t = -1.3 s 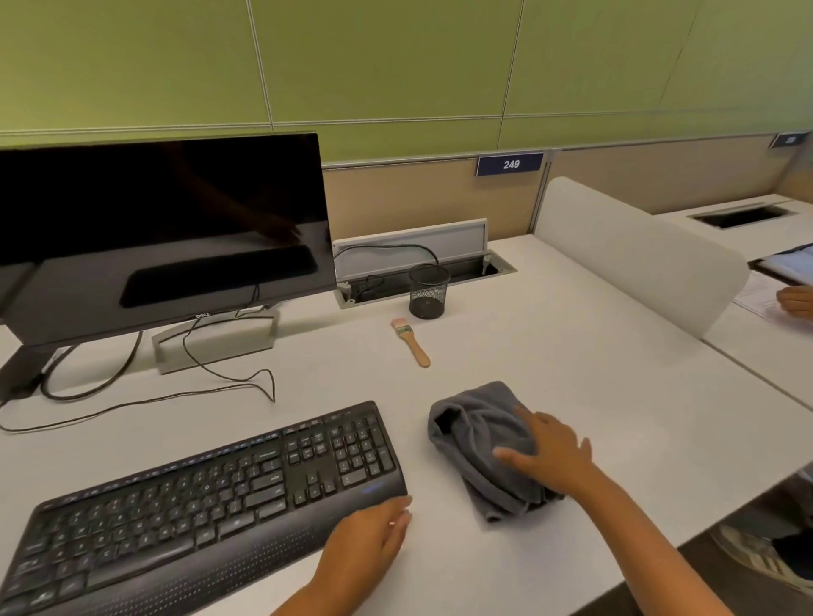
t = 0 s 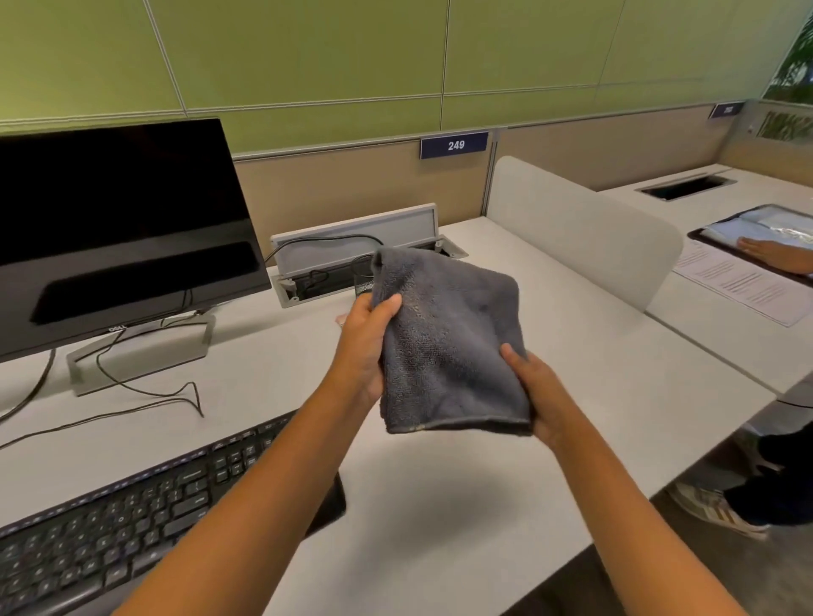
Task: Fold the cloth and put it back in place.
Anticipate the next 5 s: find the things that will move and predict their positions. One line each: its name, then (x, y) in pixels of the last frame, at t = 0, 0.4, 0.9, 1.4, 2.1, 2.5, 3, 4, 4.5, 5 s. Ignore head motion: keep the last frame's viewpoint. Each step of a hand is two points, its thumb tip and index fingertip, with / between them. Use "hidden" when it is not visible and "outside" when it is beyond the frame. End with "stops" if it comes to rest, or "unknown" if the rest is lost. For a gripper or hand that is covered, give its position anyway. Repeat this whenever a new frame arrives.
dark gray cloth: (451, 345) (462, 426) (640, 459) (484, 381) (403, 438) stops
small wooden-handled brush: (355, 338) (355, 338) (355, 338) (355, 338) (355, 338) (355, 338) (355, 338) (347, 331) (339, 315) (379, 262)
left hand: (401, 301)/(400, 297) (381, 415)/(380, 399) (423, 504)/(421, 462) (396, 452)/(388, 412) (373, 460)/(370, 428) (391, 478)/(379, 433) (345, 417)/(345, 398) (313, 377)/(300, 360) (310, 378)/(301, 364) (314, 383)/(300, 365)
right hand: (494, 345)/(482, 350) (425, 403)/(447, 374) (608, 448)/(605, 422) (475, 369)/(467, 350) (381, 442)/(391, 400) (392, 438)/(399, 397) (359, 385)/(364, 356) (361, 348)/(363, 328) (352, 335)/(356, 310) (380, 281)/(391, 269)

